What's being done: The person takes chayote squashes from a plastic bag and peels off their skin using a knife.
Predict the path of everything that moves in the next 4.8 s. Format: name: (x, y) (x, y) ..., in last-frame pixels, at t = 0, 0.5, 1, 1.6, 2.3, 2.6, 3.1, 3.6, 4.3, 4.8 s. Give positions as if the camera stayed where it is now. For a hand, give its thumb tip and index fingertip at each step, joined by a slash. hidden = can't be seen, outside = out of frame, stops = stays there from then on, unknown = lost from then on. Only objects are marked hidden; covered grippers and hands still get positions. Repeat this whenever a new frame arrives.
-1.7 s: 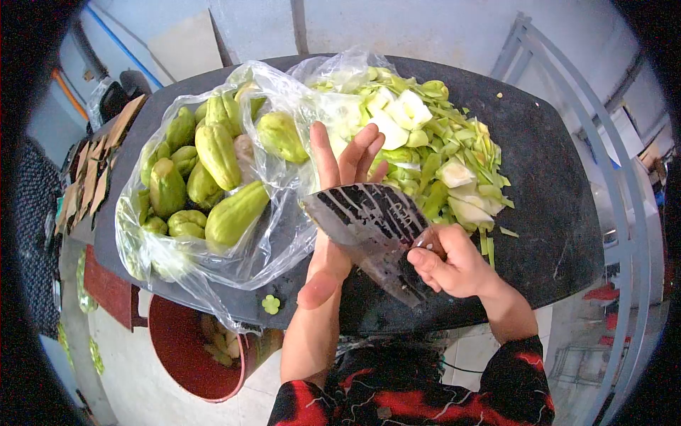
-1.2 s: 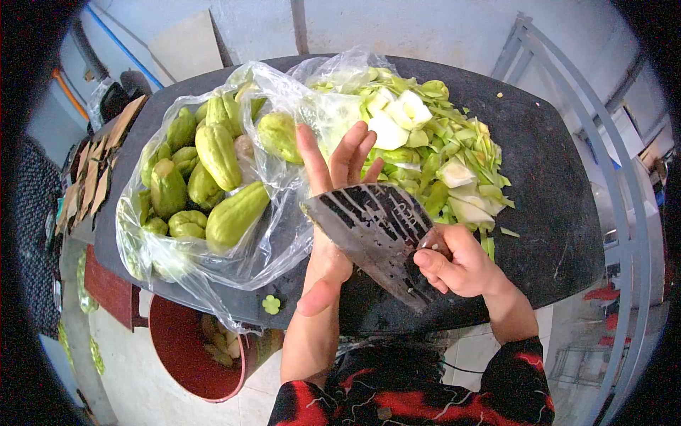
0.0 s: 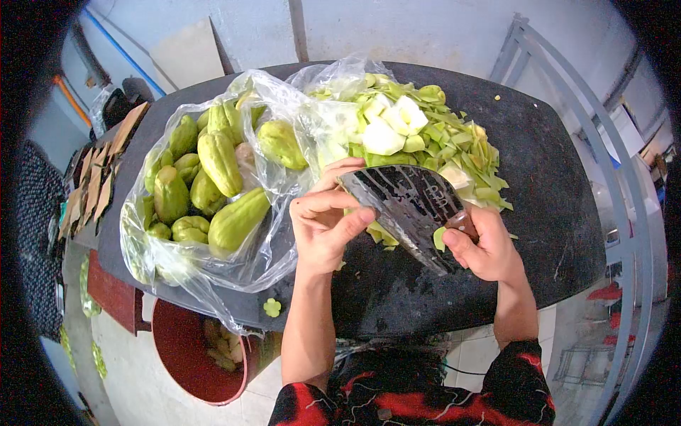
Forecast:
cleaver knife with dark striped blade: (410, 208) (432, 202) (449, 180) (453, 169) (465, 147) (499, 131) (512, 146) (503, 140) (495, 137) (496, 154)
left hand: (375, 217)/(368, 207) (356, 193)/(351, 173) (268, 177)/(344, 136) (341, 184)/(359, 211) (354, 180)/(373, 164) (343, 180)/(354, 166) (238, 191)/(240, 184) (238, 193)/(241, 186) (251, 242)/(228, 206) (262, 240)/(229, 207)
right hand: (441, 236)/(446, 230) (465, 224)/(475, 219) (474, 202)/(491, 206) (474, 192)/(489, 195) (480, 180)/(489, 183) (503, 167)/(506, 170) (514, 167)/(524, 167) (510, 168)/(520, 167) (505, 167)/(515, 166) (496, 174)/(508, 170)

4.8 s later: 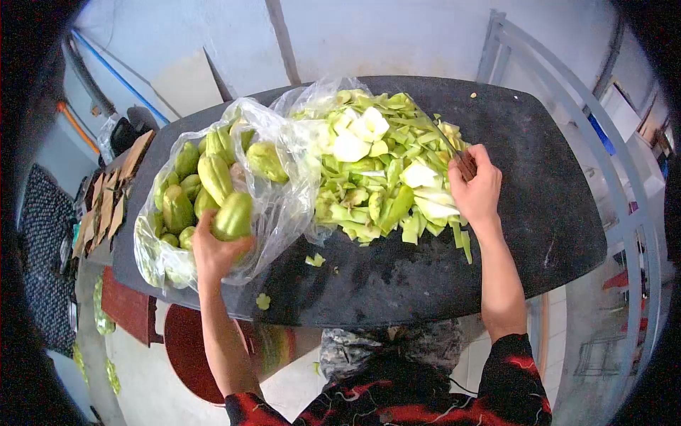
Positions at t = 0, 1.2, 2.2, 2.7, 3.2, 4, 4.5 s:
cleaver knife with dark striped blade: (449, 145) (409, 147) (384, 175) (339, 210) (390, 156) (382, 166) (418, 140)
large green chayote squash: (231, 217) (349, 177) (329, 163) (356, 163) (356, 176) (347, 180) (323, 177)
left hand: (250, 240)/(223, 214) (365, 194)/(341, 161) (353, 187)/(318, 141) (362, 180)/(334, 149) (361, 200)/(334, 151) (358, 198)/(325, 150) (333, 195)/(319, 156)
right hand: (452, 164)/(464, 158) (435, 169)/(441, 166) (415, 186)/(424, 188) (378, 220)/(384, 210) (420, 177)/(425, 172) (415, 179)/(418, 174) (442, 164)/(450, 158)

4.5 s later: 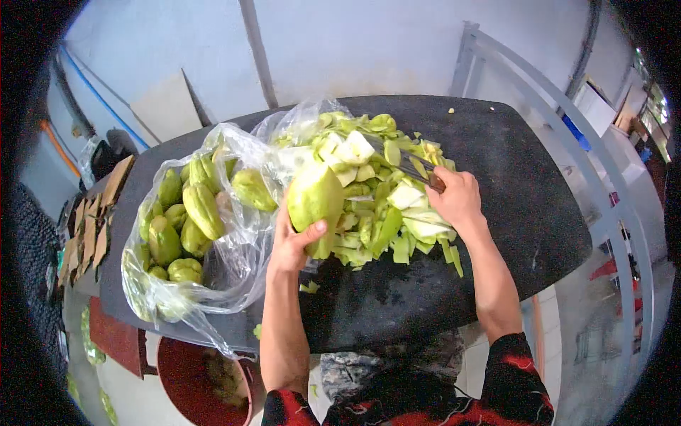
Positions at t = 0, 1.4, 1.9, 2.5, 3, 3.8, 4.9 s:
cleaver knife with dark striped blade: (404, 163) (383, 177) (386, 172) (319, 253) (344, 220) (363, 195) (382, 169)
large green chayote squash: (316, 207) (319, 210) (291, 198) (309, 206) (307, 203) (330, 223) (308, 204)
left hand: (328, 225)/(309, 184) (325, 201)/(313, 185) (241, 199)/(283, 166) (283, 201)/(320, 192) (285, 205)/(317, 190) (303, 208)/(331, 195) (273, 199)/(305, 184)
right hand: (429, 184)/(437, 178) (410, 198)/(419, 195) (406, 195)/(421, 198) (360, 245)/(367, 245) (380, 229)/(383, 222) (395, 209)/(398, 205) (413, 193)/(416, 186)

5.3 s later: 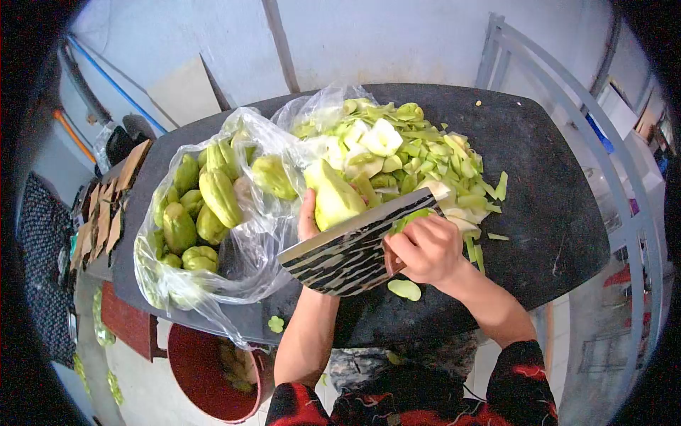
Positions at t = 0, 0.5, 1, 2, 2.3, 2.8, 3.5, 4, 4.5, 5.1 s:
cleaver knife with dark striped blade: (351, 249) (367, 229) (373, 211) (371, 229) (352, 255) (359, 243) (363, 231) (378, 209) (411, 162) (362, 251)
large green chayote squash: (335, 198) (329, 196) (348, 214) (329, 198) (333, 205) (331, 205) (330, 195) (347, 216) (345, 209) (336, 204)
left hand: (302, 193)/(341, 182) (297, 194)/(328, 178) (321, 204)/(346, 187) (298, 191)/(337, 179) (300, 193)/(352, 186) (298, 195)/(348, 183) (302, 198)/(334, 178) (313, 202)/(348, 185) (315, 202)/(356, 181) (306, 196)/(348, 181)
right hand: (394, 245)/(401, 243) (409, 226)/(413, 227) (409, 225)/(412, 216) (411, 226)/(416, 226) (391, 249)/(395, 243) (397, 238)/(401, 234) (408, 229)/(413, 229) (415, 213)/(421, 213) (436, 189)/(440, 178) (400, 244)/(406, 239)

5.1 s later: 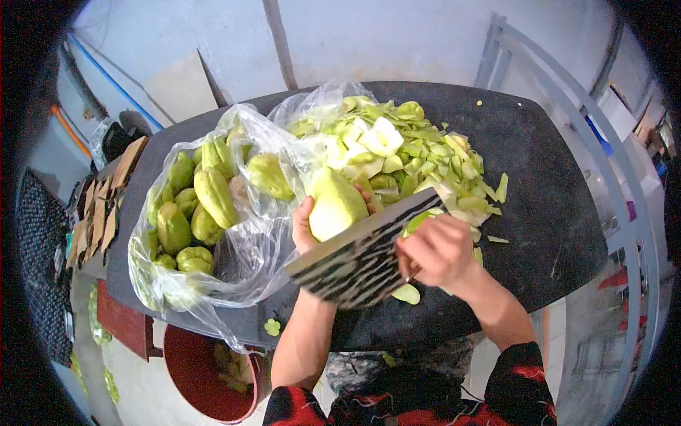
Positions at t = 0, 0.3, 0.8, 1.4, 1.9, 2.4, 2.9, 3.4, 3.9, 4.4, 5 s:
cleaver knife with dark striped blade: (362, 256) (349, 267) (373, 228) (377, 218) (402, 175) (359, 257) (384, 220) (380, 226) (390, 198) (390, 204) (378, 229)
large green chayote squash: (335, 207) (342, 209) (331, 206) (343, 213) (336, 209) (341, 206) (328, 207) (338, 204) (354, 225) (337, 211) (341, 200)
left hand: (304, 199)/(347, 183) (310, 200)/(357, 186) (306, 204)/(335, 179) (316, 213)/(346, 191) (303, 200)/(336, 178) (308, 198)/(343, 181) (296, 196)/(327, 178) (307, 201)/(339, 186) (326, 209)/(353, 192) (300, 194)/(332, 177) (312, 197)/(345, 183)
right hand: (401, 249)/(408, 244) (395, 256)/(399, 252) (413, 236)/(415, 230) (419, 225)/(419, 216) (433, 195)/(434, 187) (404, 249)/(408, 244) (420, 229)/(425, 220) (420, 223)/(429, 226) (423, 214)/(422, 204) (424, 215)/(427, 207) (413, 227)/(423, 231)

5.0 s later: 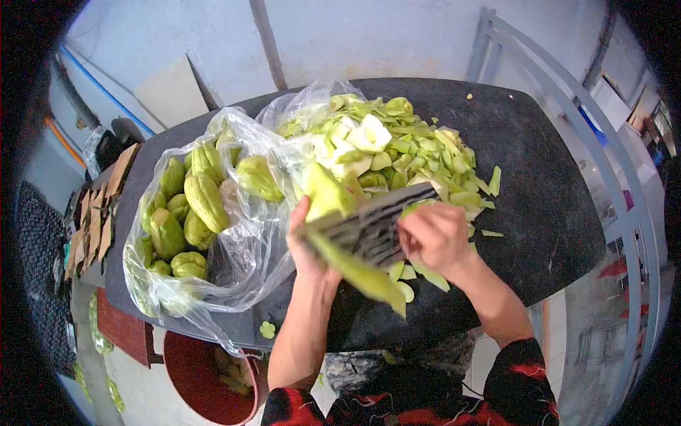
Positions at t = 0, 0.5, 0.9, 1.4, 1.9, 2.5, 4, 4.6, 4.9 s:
cleaver knife with dark striped blade: (366, 228) (375, 212) (383, 181) (365, 227) (366, 225) (379, 203) (390, 193) (384, 188) (395, 173)
large green chayote squash: (328, 200) (333, 216) (351, 223) (323, 200) (324, 201) (328, 219) (352, 228) (350, 226) (330, 215)
left hand: (298, 198)/(332, 183) (307, 204)/(337, 188) (319, 207)/(353, 187) (288, 195)/(327, 179) (296, 199)/(329, 187) (285, 205)/(328, 185) (327, 216)/(360, 193) (316, 210)/(359, 192) (291, 198)/(329, 180)
right hand: (402, 224)/(412, 228) (413, 226)/(415, 217) (419, 198)/(425, 196) (403, 233)/(415, 228) (400, 235)/(411, 230) (415, 220)/(421, 214) (423, 211)/(430, 206) (416, 206)/(422, 200) (430, 199)/(437, 191)

